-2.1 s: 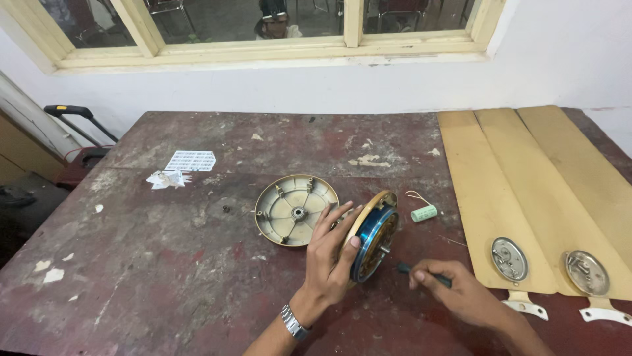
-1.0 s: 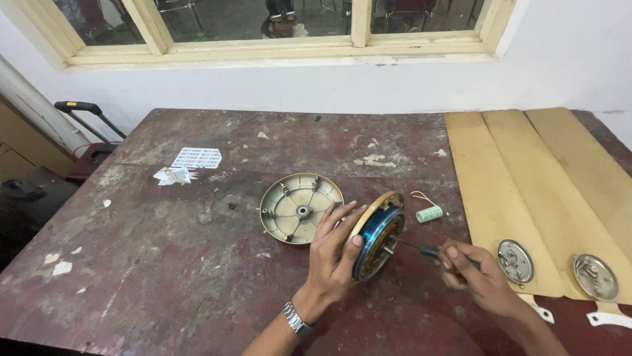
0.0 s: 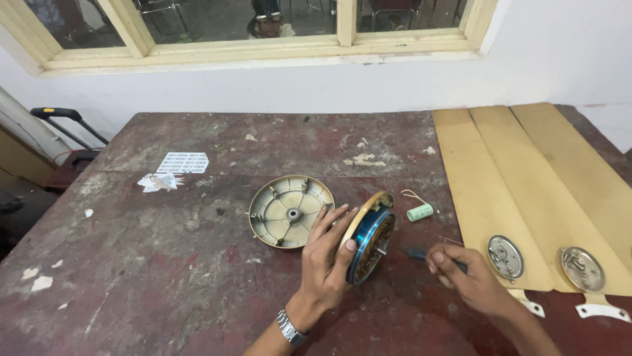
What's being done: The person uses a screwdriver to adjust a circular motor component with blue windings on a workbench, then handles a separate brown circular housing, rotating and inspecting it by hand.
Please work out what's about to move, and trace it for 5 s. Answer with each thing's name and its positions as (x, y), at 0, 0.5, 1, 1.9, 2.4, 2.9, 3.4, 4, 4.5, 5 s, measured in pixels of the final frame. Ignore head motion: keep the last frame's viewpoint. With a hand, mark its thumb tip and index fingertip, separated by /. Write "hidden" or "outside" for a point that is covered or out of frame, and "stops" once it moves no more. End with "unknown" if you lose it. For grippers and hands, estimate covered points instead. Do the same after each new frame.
dark-handled screwdriver: (422, 255) (422, 258) (423, 270) (425, 246) (425, 263) (407, 278) (424, 258) (418, 252) (407, 266) (413, 274)
left hand: (351, 241)/(354, 212) (351, 239)/(354, 212) (354, 239)/(356, 210) (336, 227)/(336, 200) (337, 228)/(337, 201) (342, 231)/(343, 203) (344, 233)/(346, 204) (350, 236)/(351, 206) (352, 237)/(355, 207) (357, 238)/(360, 208)
right hand: (434, 255)/(432, 275) (434, 270)/(432, 282) (434, 265)/(430, 282) (436, 256)/(426, 241) (429, 266)/(420, 257) (419, 281)/(410, 276) (427, 267)/(421, 257) (425, 261)/(417, 254) (418, 278)/(411, 271) (422, 282)/(409, 273)

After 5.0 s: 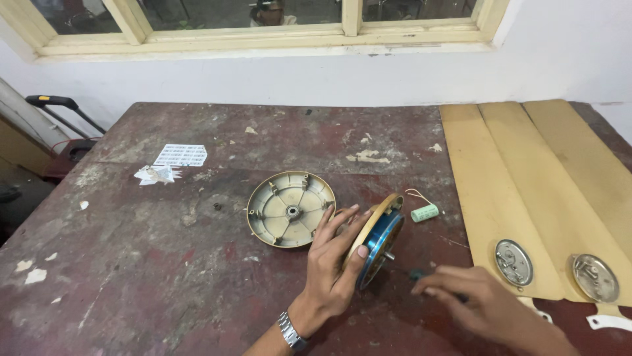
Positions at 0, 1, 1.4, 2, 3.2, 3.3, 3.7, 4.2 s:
dark-handled screwdriver: (423, 279) (456, 253) (455, 259) (459, 272) (450, 272) (449, 275) stops
right hand: (432, 287)/(418, 278) (471, 264)/(460, 262) (467, 268)/(460, 265) (474, 277)/(467, 272) (465, 283)/(461, 268) (462, 287)/(459, 270) (455, 292)/(457, 272) (456, 289)/(463, 265)

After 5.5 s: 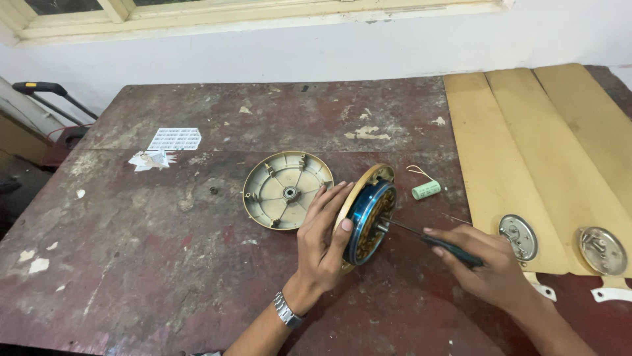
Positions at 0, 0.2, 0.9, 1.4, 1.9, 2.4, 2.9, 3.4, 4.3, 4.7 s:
dark-handled screwdriver: (431, 240) (433, 246) (420, 245) (427, 236) (420, 246) (420, 249) (433, 233) (425, 242) (418, 249) (419, 241)
left hand: (348, 222)/(348, 189) (348, 223)/(350, 189) (359, 228)/(362, 196) (357, 228)/(362, 197) (357, 229)/(360, 195) (357, 227)/(360, 195) (360, 227)/(360, 194) (365, 230)/(365, 195) (365, 228)/(365, 195) (361, 228)/(359, 194)
right hand: (436, 254)/(429, 233) (438, 253)/(428, 235) (426, 258)/(415, 239) (433, 253)/(422, 241) (429, 269)/(419, 255) (431, 258)/(421, 241) (440, 251)/(431, 222) (434, 256)/(426, 231) (432, 265)/(421, 240) (430, 257)/(418, 229)

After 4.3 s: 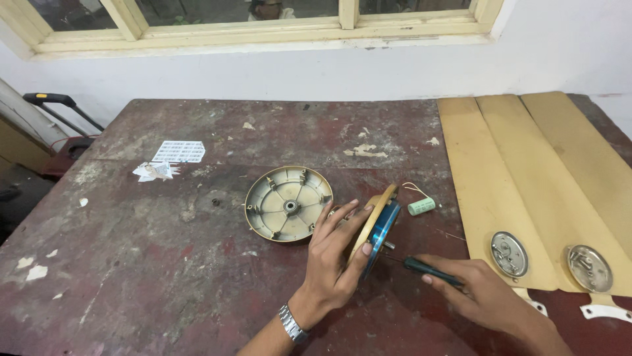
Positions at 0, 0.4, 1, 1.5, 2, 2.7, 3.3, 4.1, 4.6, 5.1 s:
dark-handled screwdriver: (419, 266) (420, 257) (434, 239) (435, 244) (453, 258) (430, 270) (422, 265) (429, 264) (422, 267) (429, 265)
left hand: (369, 243)/(369, 211) (365, 243)/(364, 210) (370, 246)/(368, 212) (367, 245)/(366, 211) (354, 232)/(352, 202) (348, 233)/(345, 202) (353, 240)/(356, 207) stops
right hand: (433, 281)/(421, 256) (430, 273)/(419, 246) (444, 259)/(431, 230) (442, 261)/(432, 237) (458, 268)/(451, 256) (441, 285)/(435, 266) (432, 278)/(424, 260) (435, 275)/(427, 252) (434, 278)/(422, 255) (437, 275)/(425, 251)

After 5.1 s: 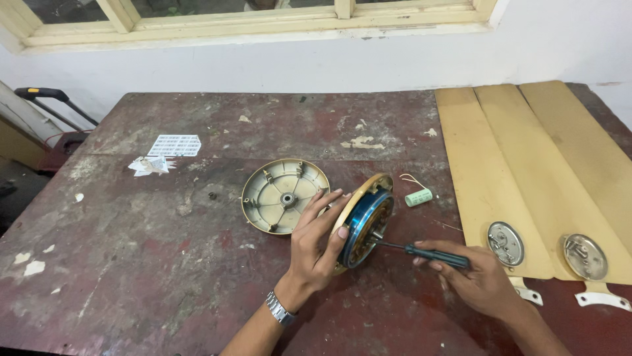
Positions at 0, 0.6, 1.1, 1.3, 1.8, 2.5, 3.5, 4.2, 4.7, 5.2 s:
dark-handled screwdriver: (421, 252) (415, 247) (416, 255) (414, 254) (421, 253) (425, 239) (414, 254) (421, 249) (414, 258) (417, 256)
right hand: (428, 262)/(416, 238) (425, 269)/(412, 240) (430, 269)/(410, 239) (427, 272)/(411, 241) (431, 266)/(417, 236) (430, 267)/(418, 236) (426, 274)/(416, 243) (429, 269)/(422, 239) (430, 275)/(414, 246) (434, 276)/(424, 250)

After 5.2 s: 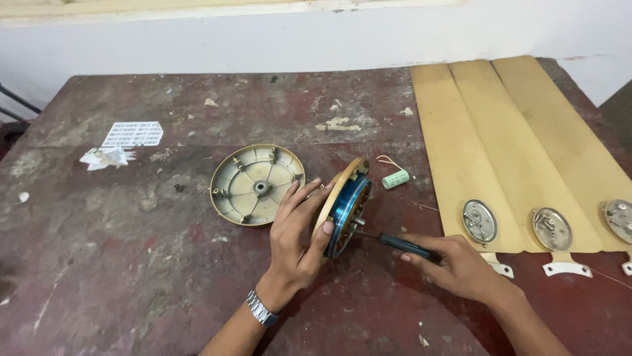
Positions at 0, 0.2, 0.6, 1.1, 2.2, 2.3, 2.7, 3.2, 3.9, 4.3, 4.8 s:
blue and gold circular fan motor: (347, 209) (343, 212) (330, 212) (330, 212) (334, 210) (338, 212) (341, 211) (342, 212) (341, 212) (338, 211) (336, 210)
dark-handled screwdriver: (395, 242) (412, 222) (407, 230) (397, 241) (397, 232) (390, 244) (406, 224) (408, 228) (402, 224) (393, 229) (402, 222)
left hand: (329, 222)/(326, 189) (324, 222)/(322, 190) (306, 210)/(301, 180) (309, 215)/(304, 184) (317, 220)/(314, 186) (321, 225)/(320, 192) (326, 228)/(327, 196) (327, 229)/(325, 197) (325, 226)/(323, 194) (324, 225)/(320, 193) (320, 223)/(317, 191)
right hand: (412, 262)/(401, 236) (421, 241)/(413, 218) (422, 248)/(410, 221) (412, 256)/(400, 229) (411, 252)/(399, 223) (406, 260)/(395, 230) (416, 242)/(408, 218) (416, 244)/(410, 223) (413, 238)/(403, 214) (411, 242)/(399, 215) (420, 240)/(408, 215)

